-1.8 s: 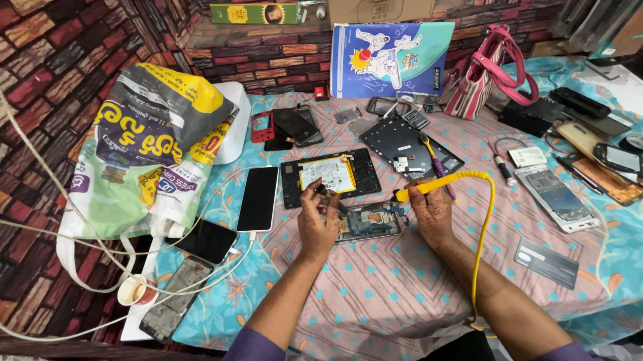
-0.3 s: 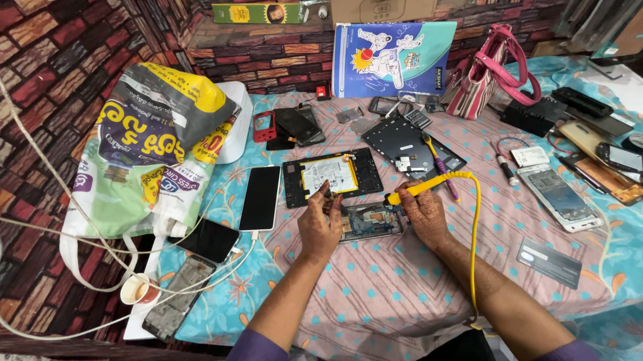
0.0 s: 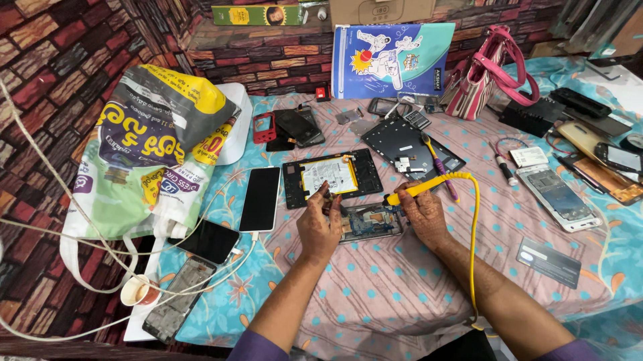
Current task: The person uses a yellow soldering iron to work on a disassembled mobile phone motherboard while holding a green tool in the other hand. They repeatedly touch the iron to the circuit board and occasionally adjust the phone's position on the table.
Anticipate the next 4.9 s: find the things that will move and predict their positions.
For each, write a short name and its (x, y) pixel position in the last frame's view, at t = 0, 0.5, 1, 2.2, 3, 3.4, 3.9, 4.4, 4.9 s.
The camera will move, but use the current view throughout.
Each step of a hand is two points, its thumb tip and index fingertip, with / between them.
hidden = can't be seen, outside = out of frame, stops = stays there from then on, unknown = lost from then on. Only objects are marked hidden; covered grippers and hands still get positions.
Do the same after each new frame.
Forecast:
right hand: (402, 193)/(398, 193) (403, 195)/(399, 193) (404, 192)/(399, 194) (405, 193)/(398, 193) (406, 198)/(402, 195) (404, 199)/(401, 196) (404, 199)/(400, 197) (407, 198)/(403, 196) (415, 189)/(409, 185)

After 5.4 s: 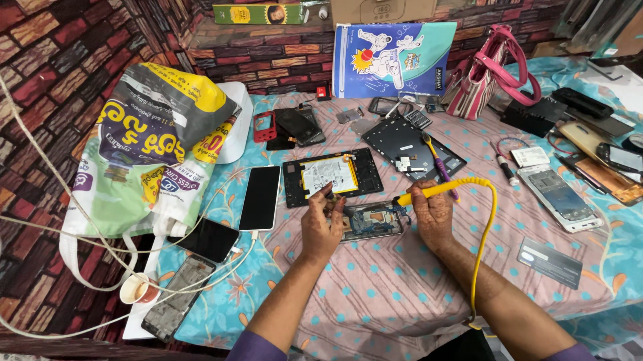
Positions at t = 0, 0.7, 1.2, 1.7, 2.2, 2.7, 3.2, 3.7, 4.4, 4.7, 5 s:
thin green hand tool: (333, 199) (333, 199) (333, 199) (334, 199) (333, 199) (325, 195) (277, 196) (231, 196) (238, 195) (245, 197) (223, 201)
left hand: (342, 202)/(329, 186) (341, 202)/(330, 185) (342, 202)/(331, 185) (341, 203)/(331, 185) (341, 203)/(329, 186) (336, 198)/(317, 182) (297, 186)/(275, 168) (234, 215)/(247, 198) (247, 216)/(256, 207) (252, 211)/(259, 203) (239, 217)/(235, 218)

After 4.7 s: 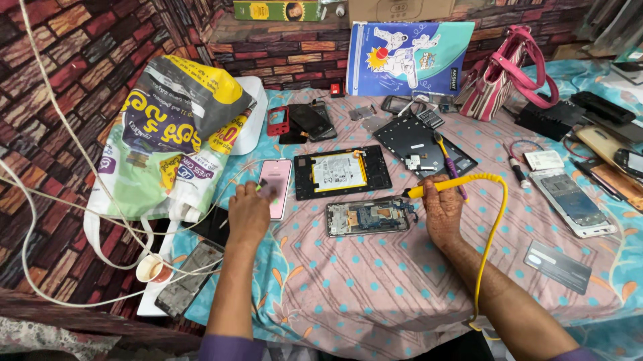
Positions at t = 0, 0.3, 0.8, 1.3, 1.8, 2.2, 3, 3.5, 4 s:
thin green hand tool: (259, 187) (239, 190) (240, 185) (338, 185) (334, 181) (342, 182) stops
left hand: (265, 201)/(272, 193) (253, 206)/(249, 206) (244, 205)/(250, 192) (341, 172)/(339, 146) (340, 175)/(312, 152) (353, 181)/(333, 158) (357, 184)/(342, 161) stops
right hand: (429, 184)/(423, 186) (428, 184)/(423, 186) (428, 183)/(422, 185) (429, 182)/(423, 185) (428, 185)/(421, 188) (420, 188)/(415, 191) (416, 192)/(411, 194) stops

